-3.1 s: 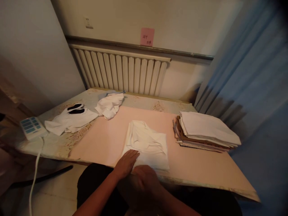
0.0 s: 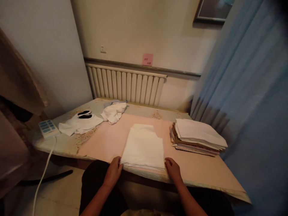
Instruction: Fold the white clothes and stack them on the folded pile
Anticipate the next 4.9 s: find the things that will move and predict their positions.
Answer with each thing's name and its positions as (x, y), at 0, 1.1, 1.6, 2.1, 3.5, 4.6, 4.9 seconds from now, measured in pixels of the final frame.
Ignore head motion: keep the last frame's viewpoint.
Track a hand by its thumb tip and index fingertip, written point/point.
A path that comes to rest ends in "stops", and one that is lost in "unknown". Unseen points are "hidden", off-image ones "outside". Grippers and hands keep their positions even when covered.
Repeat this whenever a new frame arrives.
left hand: (121, 164)/(122, 159) (122, 162)/(123, 162) (121, 162)/(122, 163) (120, 162)/(120, 165) (118, 163)/(119, 163) (140, 151)/(141, 143) (140, 151)/(141, 143)

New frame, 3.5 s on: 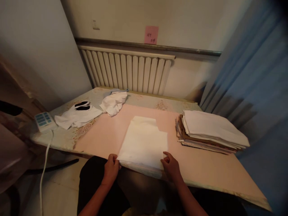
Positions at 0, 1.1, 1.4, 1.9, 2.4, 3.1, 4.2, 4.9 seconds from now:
left hand: (117, 160)/(117, 159) (141, 146)/(142, 138) (141, 146)/(142, 138) (144, 138)/(143, 132) (151, 126)/(148, 120) (156, 132)/(156, 127) (137, 132)/(136, 126) (130, 141)/(129, 134)
right hand: (163, 160)/(163, 153) (141, 139)/(140, 134) (150, 138)/(150, 132) (148, 153)/(147, 143) (149, 152)/(146, 142) (149, 151)/(146, 141) (149, 151)/(146, 143) (151, 151)/(147, 144)

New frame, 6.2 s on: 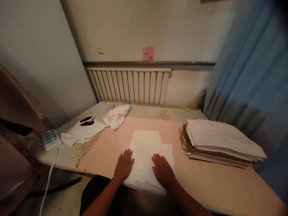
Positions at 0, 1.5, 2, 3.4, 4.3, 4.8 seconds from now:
folded plain white garment: (148, 158) (148, 158) (148, 158) (147, 157) (171, 137) (223, 115)
left hand: (133, 159)/(132, 151) (132, 159)/(132, 152) (132, 160)/(133, 151) (132, 155)/(131, 157) (159, 127)/(160, 120) (205, 110)/(207, 103)
right hand: (156, 167)/(152, 158) (155, 162)/(152, 157) (147, 163)/(146, 154) (168, 166)/(168, 169) (206, 142)/(198, 134) (256, 121)/(249, 116)

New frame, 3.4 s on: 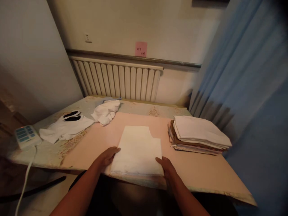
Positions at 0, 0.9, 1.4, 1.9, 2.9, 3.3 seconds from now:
folded plain white garment: (137, 151) (165, 130) (206, 111) (200, 125) (197, 126) (197, 126)
left hand: (123, 149)/(121, 151) (150, 122)/(151, 115) (190, 107)/(192, 101) (187, 119)/(185, 117) (199, 126)/(196, 120) (197, 126)/(195, 120)
right hand: (156, 158)/(156, 160) (189, 134)/(183, 128) (227, 117)/(223, 114) (218, 131)/(218, 129) (200, 124)/(200, 119) (199, 122)/(199, 117)

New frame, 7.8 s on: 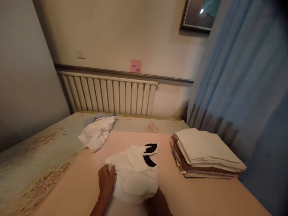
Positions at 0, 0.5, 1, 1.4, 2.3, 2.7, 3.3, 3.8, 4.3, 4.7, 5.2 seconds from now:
right hand: (145, 188)/(144, 176) (164, 173)/(161, 172) (133, 150)/(136, 147) (137, 152)/(135, 152) (140, 153)/(139, 153) (136, 153)/(133, 149) (140, 168)/(138, 171) (141, 152)/(143, 155) (128, 173)/(127, 161) (121, 176)/(121, 169) unknown

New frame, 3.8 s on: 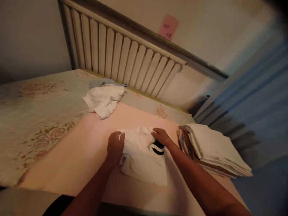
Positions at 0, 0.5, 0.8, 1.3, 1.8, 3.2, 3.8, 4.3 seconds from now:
left hand: (123, 134)/(123, 135) (121, 143)/(123, 139) (127, 140)/(129, 137) (128, 138)/(128, 142) (129, 144)/(130, 138) (88, 155)/(89, 153) (90, 162)/(87, 157) (90, 161)/(90, 156)
right hand: (154, 132)/(155, 136) (138, 149)/(138, 138) (131, 151)/(130, 144) unknown

